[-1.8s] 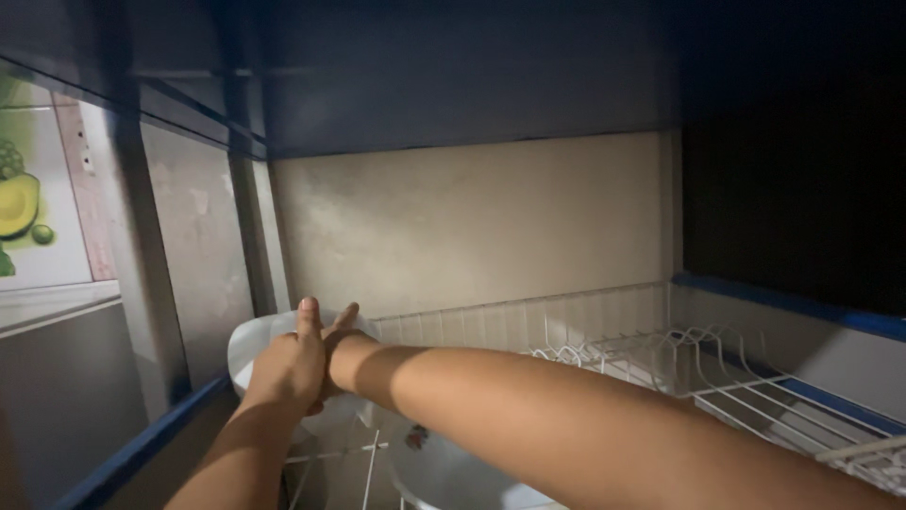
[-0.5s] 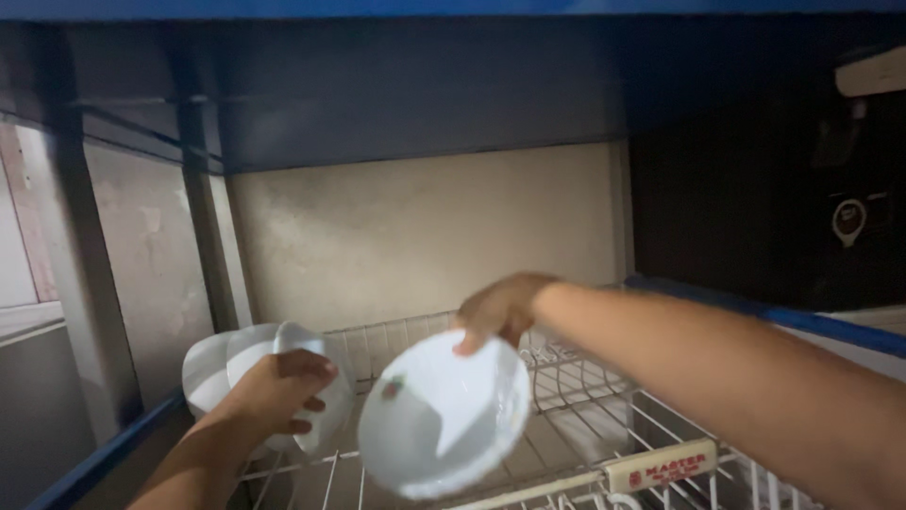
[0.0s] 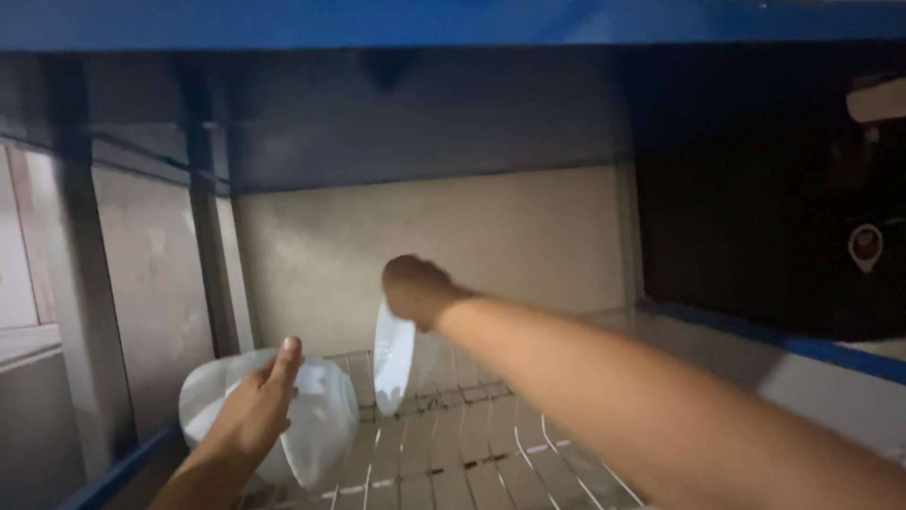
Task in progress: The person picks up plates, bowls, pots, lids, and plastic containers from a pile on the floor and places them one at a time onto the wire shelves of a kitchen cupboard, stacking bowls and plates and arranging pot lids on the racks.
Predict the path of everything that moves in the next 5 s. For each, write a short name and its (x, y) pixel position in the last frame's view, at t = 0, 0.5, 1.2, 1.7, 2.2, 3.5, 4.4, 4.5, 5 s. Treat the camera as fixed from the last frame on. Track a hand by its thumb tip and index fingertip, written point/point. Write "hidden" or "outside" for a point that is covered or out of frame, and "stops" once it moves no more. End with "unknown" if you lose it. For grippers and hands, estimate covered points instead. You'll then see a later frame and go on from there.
small white bowl with flower print: (402, 354) (358, 399) (332, 436) (325, 428) stops
left hand: (294, 342)/(293, 361) (278, 340)/(293, 367) (273, 333)/(288, 363) (241, 299)/(255, 326) outside outside outside outside outside
right hand: (398, 298)/(403, 300) (329, 340)/(345, 317) (279, 419)/(265, 377) (240, 370)/(244, 333) outside outside outside outside outside

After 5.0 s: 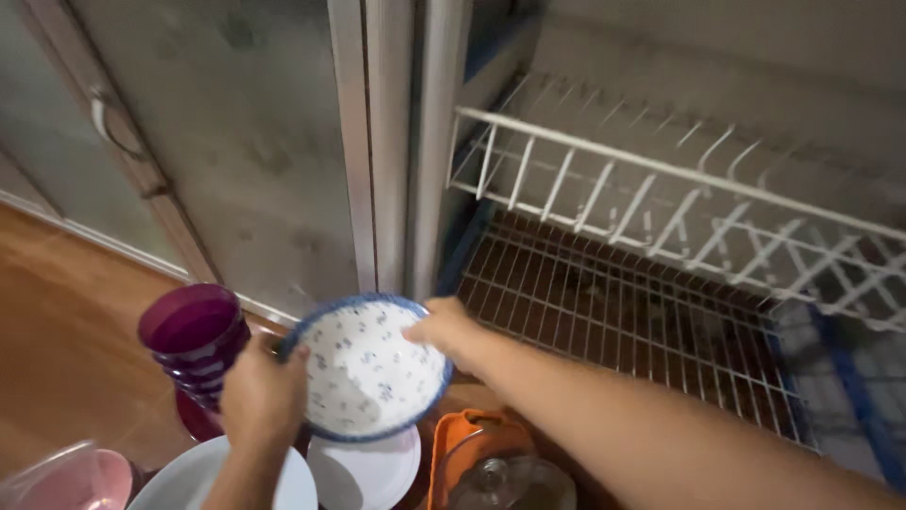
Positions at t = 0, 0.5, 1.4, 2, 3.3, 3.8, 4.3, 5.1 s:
blue-rimmed patterned bowl: (367, 367) (230, 90) hidden outside outside outside outside outside
left hand: (302, 350)/(281, 345) (75, 87)/(50, 96) unknown
right hand: (404, 334)/(405, 327) (374, 74)/(365, 100) unknown

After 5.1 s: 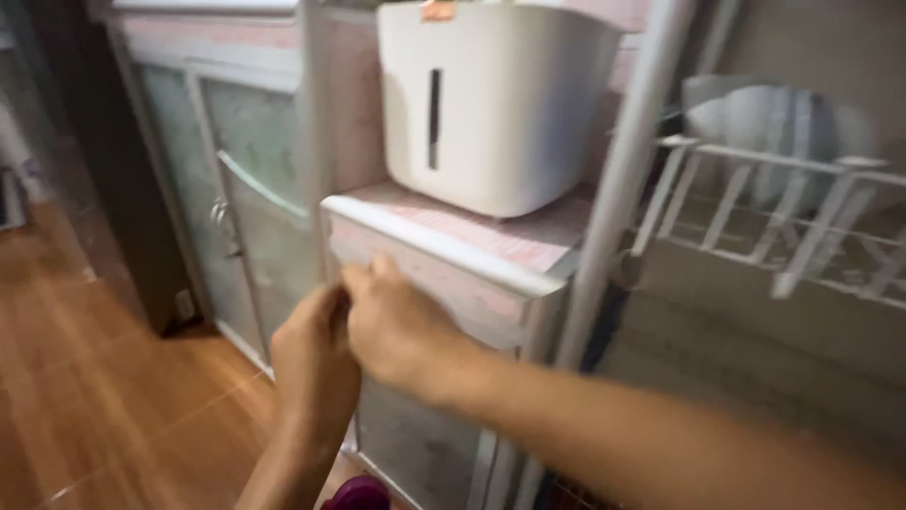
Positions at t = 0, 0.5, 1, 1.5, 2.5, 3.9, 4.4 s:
large white bowl: hidden hidden outside outside outside outside (505, 269)
left hand: (346, 300)/(351, 284) (295, 504)/(293, 490) outside outside outside outside/(257, 504) (357, 211)/(338, 227)
right hand: (355, 298)/(349, 291) outside/(304, 505) outside outside outside (446, 466)/(451, 466) (647, 242)/(662, 242)

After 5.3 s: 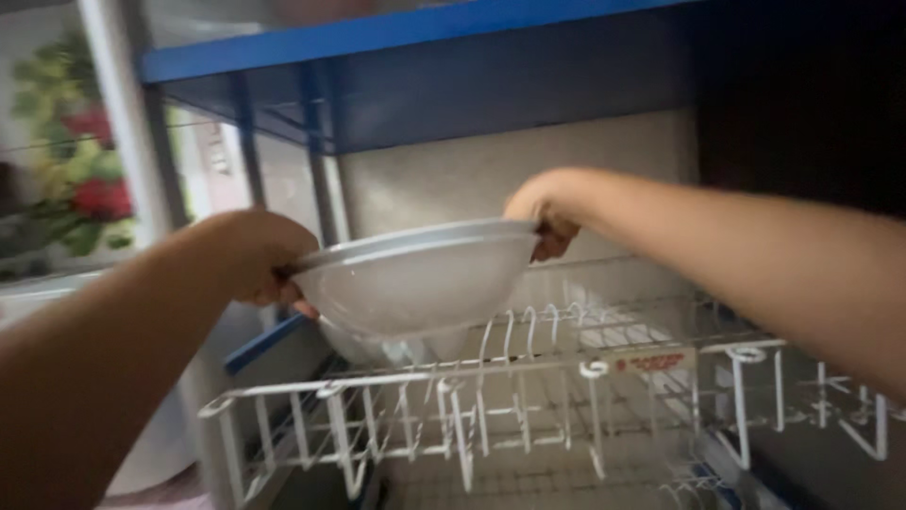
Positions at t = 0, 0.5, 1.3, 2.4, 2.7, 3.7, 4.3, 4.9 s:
large white bowl: (418, 272) (452, 329) (463, 348) (463, 272) (491, 250) (479, 239) (468, 246) (466, 245)
large white bowl: (419, 295) (457, 330) (493, 293) (493, 293) (493, 293) (493, 293) (493, 293) (502, 335)
left hand: (325, 260)/(326, 275) (379, 327)/(374, 335) (374, 369)/(383, 361) (377, 296)/(376, 297) (432, 279)/(425, 285) (455, 213)/(474, 242) (462, 250)/(456, 247) (461, 249)/(451, 254)
right hand: (502, 253)/(517, 246) (534, 320)/(546, 308) (552, 334)/(558, 338) (535, 238)/(537, 253) (545, 223)/(544, 241) (461, 204)/(494, 180) (440, 181)/(466, 194) (529, 335)/(526, 330)

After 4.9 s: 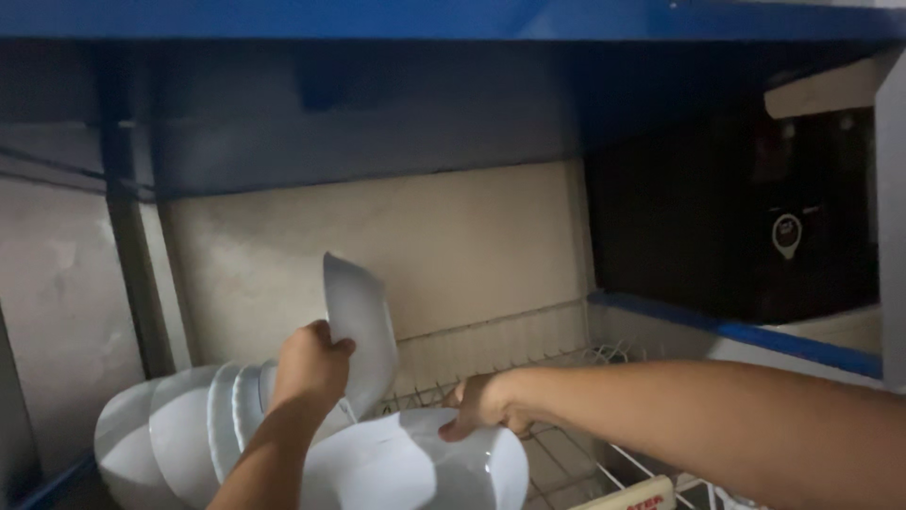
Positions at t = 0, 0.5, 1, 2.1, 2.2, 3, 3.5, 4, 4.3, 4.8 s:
large white bowl: (358, 337) (361, 360) (341, 392) (317, 384) (317, 384) (317, 384) (317, 384) (307, 419) (309, 420) (321, 417)
large white bowl: (413, 468) (511, 436) (514, 449) (490, 451) (489, 452) (479, 344) (424, 288) (411, 298) (399, 320) (366, 373)
left hand: (352, 340)/(339, 345) (352, 345)/(340, 345) (321, 342)/(305, 346) (413, 395)/(392, 412) (406, 400)/(382, 417) (368, 355)/(355, 358) (319, 337)/(313, 348) (315, 369)/(267, 361) (303, 371)/(248, 361) (302, 373)/(272, 344)
right hand: (443, 441)/(437, 429) (531, 398)/(526, 387) (526, 418)/(532, 398) (512, 413)/(539, 414) (512, 415)/(534, 417) (518, 284)/(505, 297) (475, 259)/(473, 262) (427, 265)/(439, 242) (398, 280)/(415, 255) (357, 340)/(380, 296)

